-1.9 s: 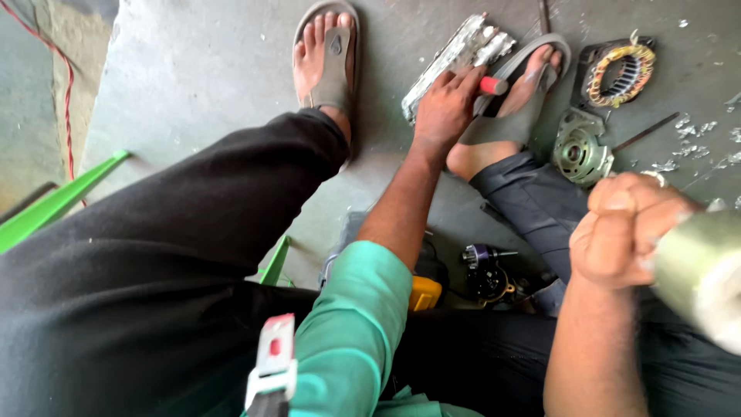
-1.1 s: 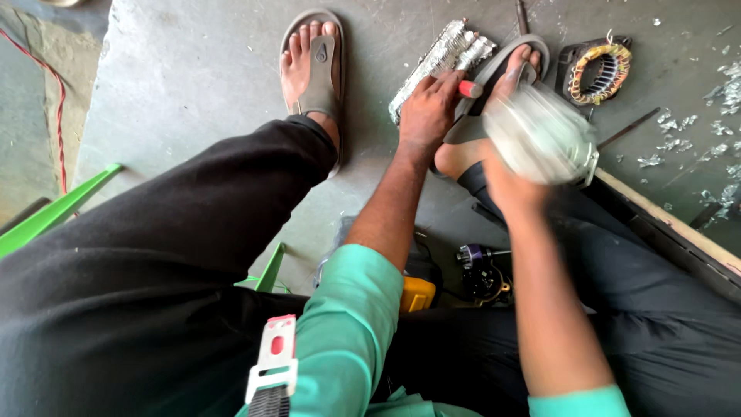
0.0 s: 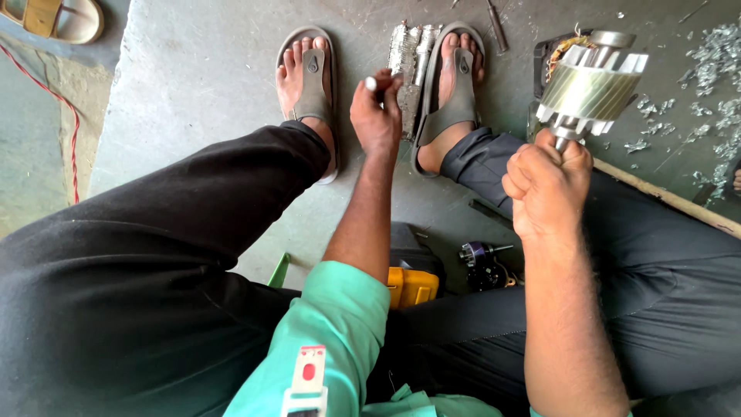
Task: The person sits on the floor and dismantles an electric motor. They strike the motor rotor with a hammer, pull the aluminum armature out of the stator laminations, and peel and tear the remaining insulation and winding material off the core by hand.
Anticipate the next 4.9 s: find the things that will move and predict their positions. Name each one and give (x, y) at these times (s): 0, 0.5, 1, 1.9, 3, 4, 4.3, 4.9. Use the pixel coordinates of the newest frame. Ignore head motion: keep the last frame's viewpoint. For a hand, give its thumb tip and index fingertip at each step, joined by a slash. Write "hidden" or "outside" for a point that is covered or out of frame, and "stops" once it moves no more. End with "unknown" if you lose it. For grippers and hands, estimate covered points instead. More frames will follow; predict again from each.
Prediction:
metal motor rotor with shaft: (588, 89) (577, 93) (515, 106) (535, 123) (501, 94) (562, 116) (617, 205) (605, 173)
red-handled chisel: (376, 85) (391, 90) (418, 88) (426, 90) (419, 94) (411, 87) (389, 71) (417, 75)
ragged silver aluminum core piece: (410, 64) (407, 63) (406, 60) (407, 57) (411, 57) (412, 53) (421, 66) (379, 64)
left hand: (396, 76)/(390, 72) (406, 86)/(403, 79) (424, 87)/(419, 75) (425, 91)/(424, 73) (420, 98)/(417, 76) (418, 81)/(414, 71) (402, 71)/(398, 67) (417, 71)/(420, 63)
right hand: (520, 154)/(555, 168) (516, 156)/(551, 167) (487, 160)/(508, 171) (477, 159)/(490, 161) (473, 139)/(487, 148) (513, 178)/(541, 185) (550, 250)/(583, 263) (538, 239)/(577, 254)

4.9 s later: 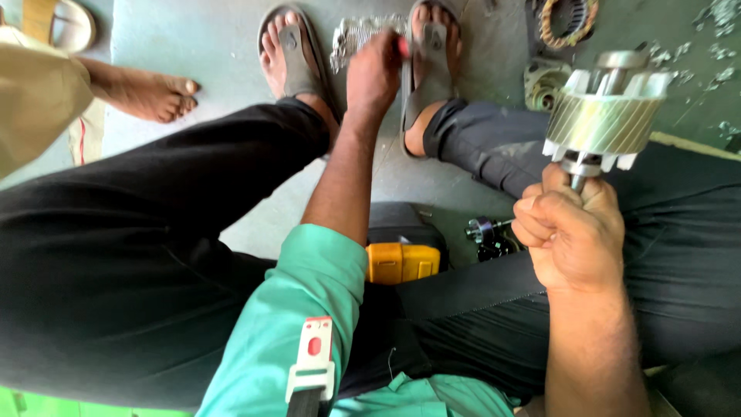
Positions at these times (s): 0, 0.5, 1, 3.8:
metal motor rotor with shaft: (602, 120) (589, 108) (585, 112) (486, 101)
red-handled chisel: (402, 46) (361, 21) (375, 31) (385, 48)
ragged silver aluminum core piece: (361, 39) (388, 38) (388, 42) (407, 54)
left hand: (402, 41)/(403, 33) (380, 25)/(375, 12) (384, 42)/(381, 26) (387, 49)/(388, 41)
right hand: (534, 203)/(578, 214) (525, 198)/(570, 208) (522, 197)/(568, 207) (469, 170)/(491, 178)

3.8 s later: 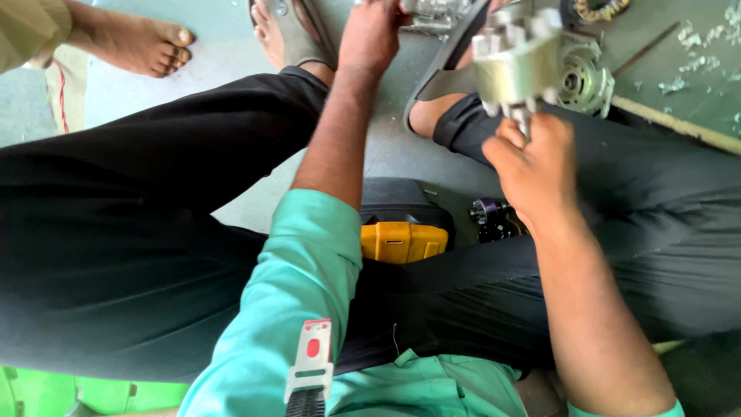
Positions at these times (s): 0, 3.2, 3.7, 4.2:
metal motor rotor with shaft: (518, 70) outside (691, 117) (706, 168)
red-handled chisel: (405, 6) hidden outside outside
ragged silver aluminum core piece: (431, 14) hidden (412, 1) (412, 1)
right hand: (492, 144)/(515, 153) (495, 58)/(524, 43) (604, 183)/(642, 195) (595, 238)/(639, 257)

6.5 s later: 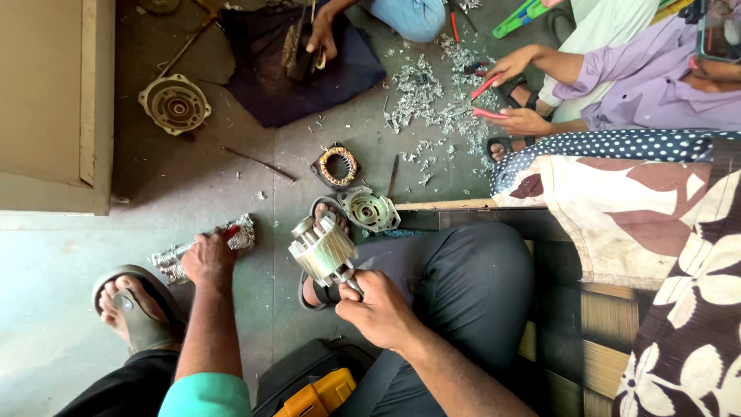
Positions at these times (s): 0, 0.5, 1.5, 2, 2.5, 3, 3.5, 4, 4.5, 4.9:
metal motor rotor with shaft: (323, 250) (322, 254) (348, 220) (365, 221) (368, 224) (366, 227) (362, 227) (357, 227) (345, 236) (295, 226)
red-handled chisel: (229, 233) (225, 235) (176, 232) (180, 223) (212, 224) (215, 223) (220, 223) (232, 218) stops
ragged silver aluminum core piece: (204, 249) (229, 238) (214, 242) (227, 242) (227, 242) (227, 242) (227, 242) (213, 245) (195, 256) (191, 258)
left hand: (239, 253)/(218, 235) (234, 251)/(214, 240) (177, 227)/(190, 225) (194, 214)/(180, 207) (227, 225)/(216, 219) (229, 226)/(217, 219) (233, 226)/(221, 220) (243, 226)/(235, 220) (238, 223)/(238, 214) (234, 223)/(235, 214)
right hand: (342, 306)/(361, 302) (344, 307)/(363, 303) (356, 284)/(374, 276) (368, 284)/(389, 279) (372, 289)/(390, 282) (371, 289)/(389, 282) (369, 290)/(387, 282) (362, 289)/(380, 282) (358, 285)/(375, 283) (308, 273)/(325, 272)

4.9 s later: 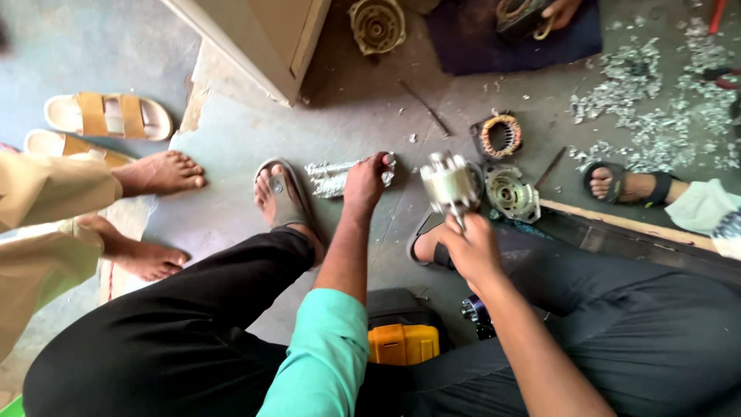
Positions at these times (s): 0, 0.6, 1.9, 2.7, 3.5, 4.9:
metal motor rotor with shaft: (448, 185) (408, 165) (428, 178) (417, 179) (426, 172) (540, 158)
red-handled chisel: (384, 160) (384, 164) (384, 168) (383, 167) (380, 166) (360, 155)
ragged silver aluminum core piece: (343, 177) (344, 176) (342, 178) (341, 181) (341, 182) (376, 172)
left hand: (387, 160)/(390, 152) (385, 165)/(387, 153) (384, 165)/(386, 155) (385, 170)/(384, 157) (390, 176)/(381, 155) (376, 154)/(362, 149)
right hand: (441, 234)/(459, 240) (409, 193)/(421, 203) (417, 189)/(422, 200) (402, 206)/(411, 204) (413, 210)/(422, 207) (503, 231)/(524, 222)

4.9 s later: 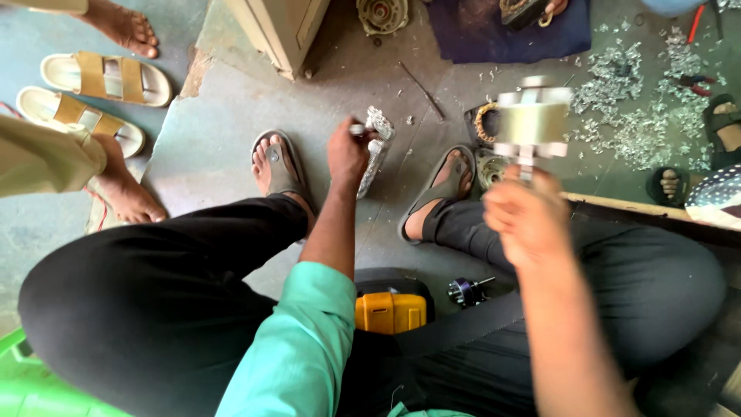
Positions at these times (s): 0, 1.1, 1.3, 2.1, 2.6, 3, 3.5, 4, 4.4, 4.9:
metal motor rotor with shaft: (531, 123) (581, 158) (580, 158) (575, 156) (575, 160) (575, 163) (569, 163) (561, 164) (518, 163) (435, 176)
red-handled chisel: (359, 130) (393, 187) (369, 196) (364, 168) (367, 151) (348, 128) (357, 127) (359, 131) (360, 128) (371, 138)
ragged silver aluminum core piece: (373, 151) (359, 160) (359, 160) (336, 149) (337, 147) (334, 146) (320, 149) stops
left hand: (375, 130)/(362, 124) (397, 183)/(391, 173) (395, 189)/(377, 161) (361, 177)/(358, 166) (369, 159)/(360, 153) (363, 133)/(361, 125) (363, 133)/(365, 126) (366, 134)/(366, 127) (363, 136)/(366, 127) (372, 143)/(372, 130)
right hand: (494, 193)/(514, 185) (548, 220)/(570, 224) (548, 218)/(569, 222) (546, 218)/(567, 222) (547, 223)/(569, 227) (547, 224)/(571, 231) (544, 224)/(566, 228) (534, 224)/(558, 227) (502, 224)/(524, 224) (431, 228)/(446, 224)

